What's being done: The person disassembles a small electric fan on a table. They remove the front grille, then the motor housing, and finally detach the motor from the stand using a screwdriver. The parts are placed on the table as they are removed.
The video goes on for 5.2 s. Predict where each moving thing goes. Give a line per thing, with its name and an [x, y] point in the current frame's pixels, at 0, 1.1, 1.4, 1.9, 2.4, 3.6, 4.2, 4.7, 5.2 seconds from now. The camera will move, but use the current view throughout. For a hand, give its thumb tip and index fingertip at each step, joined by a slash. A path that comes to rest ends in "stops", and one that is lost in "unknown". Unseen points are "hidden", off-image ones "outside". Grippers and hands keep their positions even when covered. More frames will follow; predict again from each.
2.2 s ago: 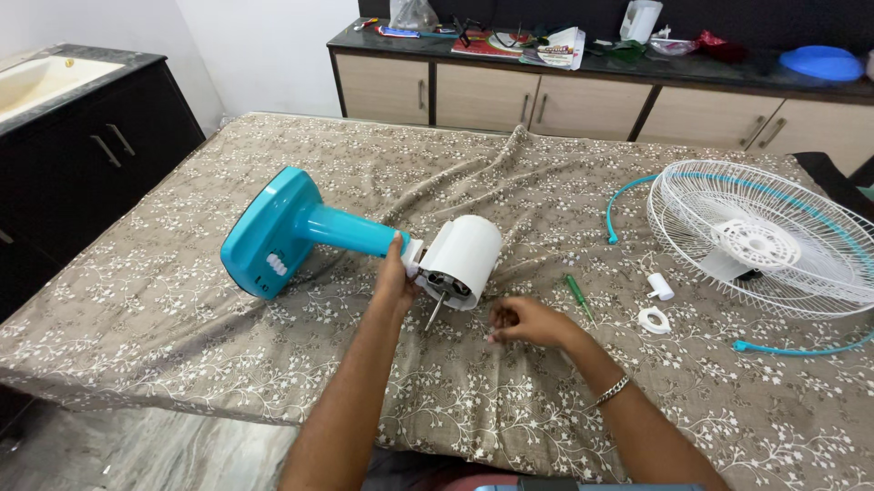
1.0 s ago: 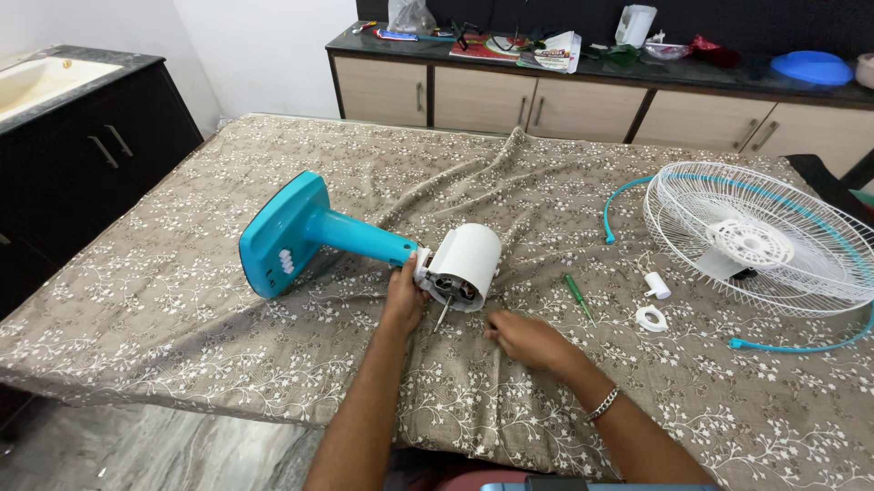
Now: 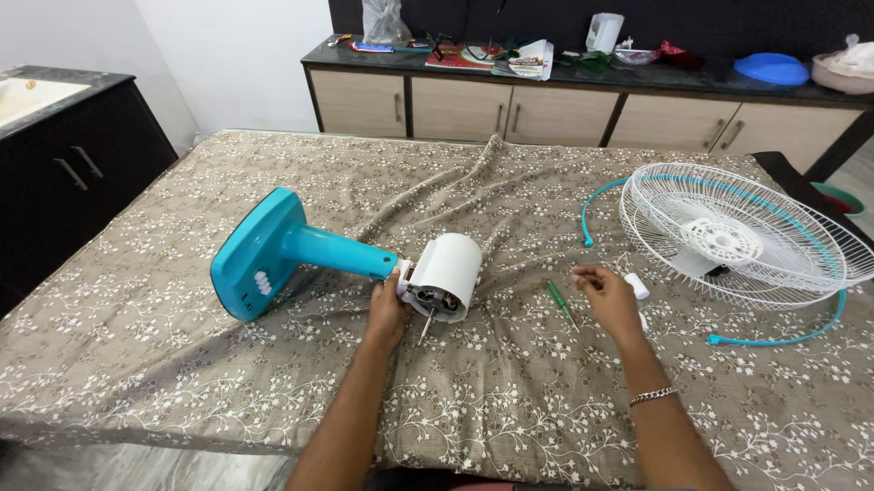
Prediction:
teal fan stand: [289, 247] [307, 250] [310, 243] [291, 243] [291, 243] [283, 246] [307, 227] [295, 220] [283, 234]
white motor housing: [447, 270] [456, 280] [464, 275] [454, 265] [452, 265] [444, 272] [443, 297] stops
metal fan motor: [434, 300] [447, 310] [452, 306] hidden hidden [435, 303] [403, 323] [387, 321] [394, 321]
left hand: [394, 268]/[403, 269] [398, 264]/[424, 275] [416, 276]/[395, 286] [467, 322]/[454, 250] [457, 313]/[437, 248] [350, 241]/[365, 246] [343, 230]/[368, 235] [331, 226]/[355, 235] [326, 236]/[348, 239]
right hand: [574, 281]/[572, 274] [515, 293]/[514, 281] [497, 292]/[496, 270] [491, 285]/[493, 276] [484, 280]/[491, 265] [502, 269]/[486, 251] [499, 273]/[461, 235] [479, 326]/[460, 249] [468, 332]/[462, 260]

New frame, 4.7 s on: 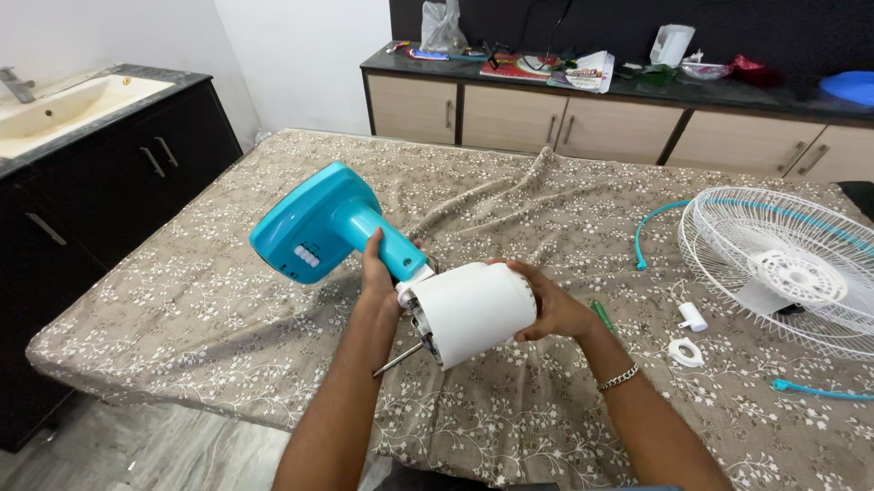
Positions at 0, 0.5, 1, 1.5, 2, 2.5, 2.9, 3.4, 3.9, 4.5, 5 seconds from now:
teal fan stand: [344, 222] [332, 234] [343, 236] [354, 234] [343, 251] [358, 247] [355, 245] [359, 214] [339, 258] [363, 273] [363, 270]
white motor housing: [474, 312] [476, 314] [488, 317] [507, 324] [522, 315] [544, 316] [542, 306] [545, 317] [628, 260] [830, 230] [842, 250]
metal fan motor: [423, 329] [430, 329] [439, 329] [446, 337] [463, 338] [459, 336] [466, 324] [480, 338] [505, 295] [513, 288] [513, 288]
left hand: [377, 231]/[399, 240] [371, 239]/[392, 243] [382, 240]/[403, 247] [393, 244]/[417, 249] [386, 254]/[418, 254] [392, 247]/[429, 250] [391, 244]/[423, 246] [417, 235]/[431, 239] [391, 253]/[408, 247] [410, 261]/[428, 251] [427, 264]/[429, 266]
right hand: [517, 345]/[503, 264] [504, 349]/[504, 274] [519, 352]/[520, 277] [529, 358]/[535, 294] [544, 339]/[552, 271] [553, 341]/[557, 269] [564, 326]/[564, 258] [553, 331]/[550, 286] [633, 274]/[657, 247] [826, 250]/outside [822, 279]/outside

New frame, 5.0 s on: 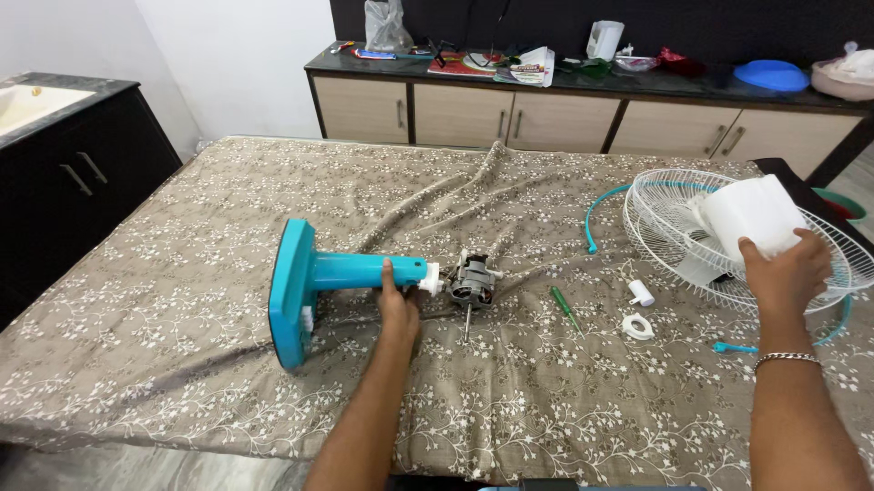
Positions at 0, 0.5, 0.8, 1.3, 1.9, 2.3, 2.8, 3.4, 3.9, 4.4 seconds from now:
teal fan stand: [318, 276] [321, 274] [318, 275] [316, 274] [316, 274] [316, 274] [316, 271] [305, 257] [296, 254] [306, 253]
white motor housing: [755, 220] [777, 211] stops
metal fan motor: [472, 282] [472, 282] [472, 282] [472, 282] [472, 282] [472, 282] [472, 282] [466, 297] [448, 318] [453, 318]
green screwdriver: [563, 303] [563, 303] [550, 294] [549, 290] [531, 321] [537, 320] [523, 269] [498, 284] [492, 308] [492, 317]
left hand: [384, 264]/[387, 266] [407, 269]/[409, 272] [411, 274]/[401, 269] [421, 286]/[423, 286] [459, 320]/[424, 290] [434, 300]/[417, 297] [394, 260]/[404, 272] [386, 258]/[388, 263] [382, 277]/[375, 296] [480, 285]/[469, 275]
right hand: [745, 248]/[804, 231] [571, 277]/[591, 270] [550, 303]/[560, 302] [545, 294]/[549, 285] [518, 336]/[519, 309] [522, 335]/[523, 311] [509, 281]/[517, 271] [494, 298]/[495, 286] [488, 320]/[488, 307] [483, 328]/[487, 307]

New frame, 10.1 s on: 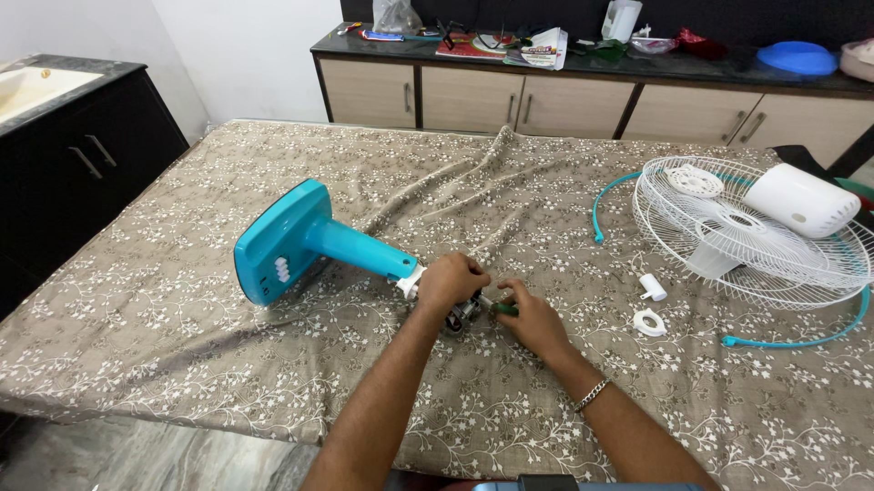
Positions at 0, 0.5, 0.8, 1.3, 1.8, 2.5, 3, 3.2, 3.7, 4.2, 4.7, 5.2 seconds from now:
metal fan motor: [462, 310] [462, 309] [462, 308] [460, 310] [462, 308] [463, 309] [462, 308] [461, 309] [461, 312] [446, 317] stops
green screwdriver: [504, 308] [506, 308] [504, 308] [592, 267] [641, 271] [622, 278] [612, 273] [601, 281] [527, 294] [516, 311] [503, 318] [502, 318]
left hand: [487, 281]/[479, 276] [487, 281]/[479, 275] [487, 281]/[480, 275] [488, 281]/[480, 276] [488, 281]/[480, 277] [489, 281]/[481, 276] [486, 258]/[479, 274] [486, 267]/[474, 268] [483, 299]/[486, 281] [465, 300]/[482, 251] [462, 298]/[474, 262] [462, 299]/[474, 274]
right hand: [495, 318]/[499, 289] [495, 316]/[502, 286] [498, 321]/[502, 292] [582, 269]/[585, 256] [630, 278]/[641, 270] [614, 288]/[625, 280] [600, 273]/[606, 265] [595, 267]/[586, 272] [519, 297]/[510, 283] [513, 300]/[504, 296] [502, 307]/[489, 317] [501, 307]/[487, 316]

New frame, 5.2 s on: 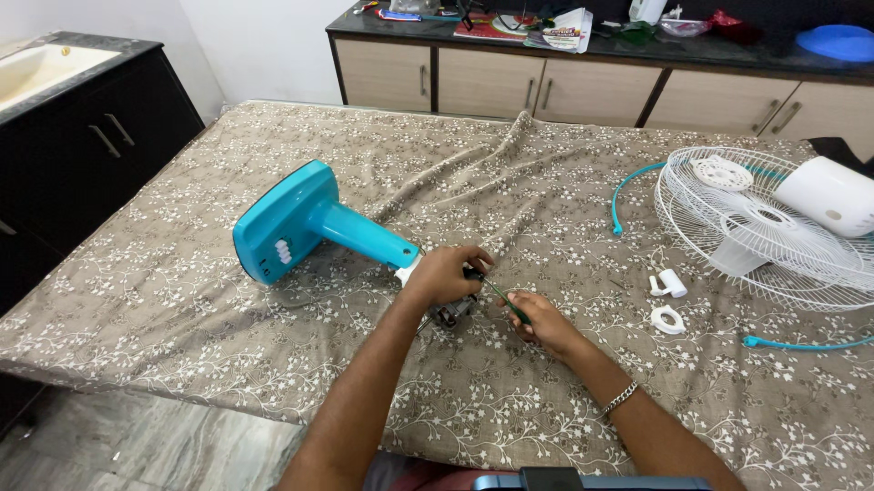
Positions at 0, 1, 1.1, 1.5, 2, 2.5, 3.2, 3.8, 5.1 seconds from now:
right hand: [514, 297]/[499, 305] [505, 307]/[497, 300] [504, 305]/[497, 300] [504, 302]/[500, 298] [505, 303]/[504, 297] [503, 300]/[501, 291] [503, 297]/[503, 292] [505, 296]/[505, 295] [503, 296]/[500, 286]

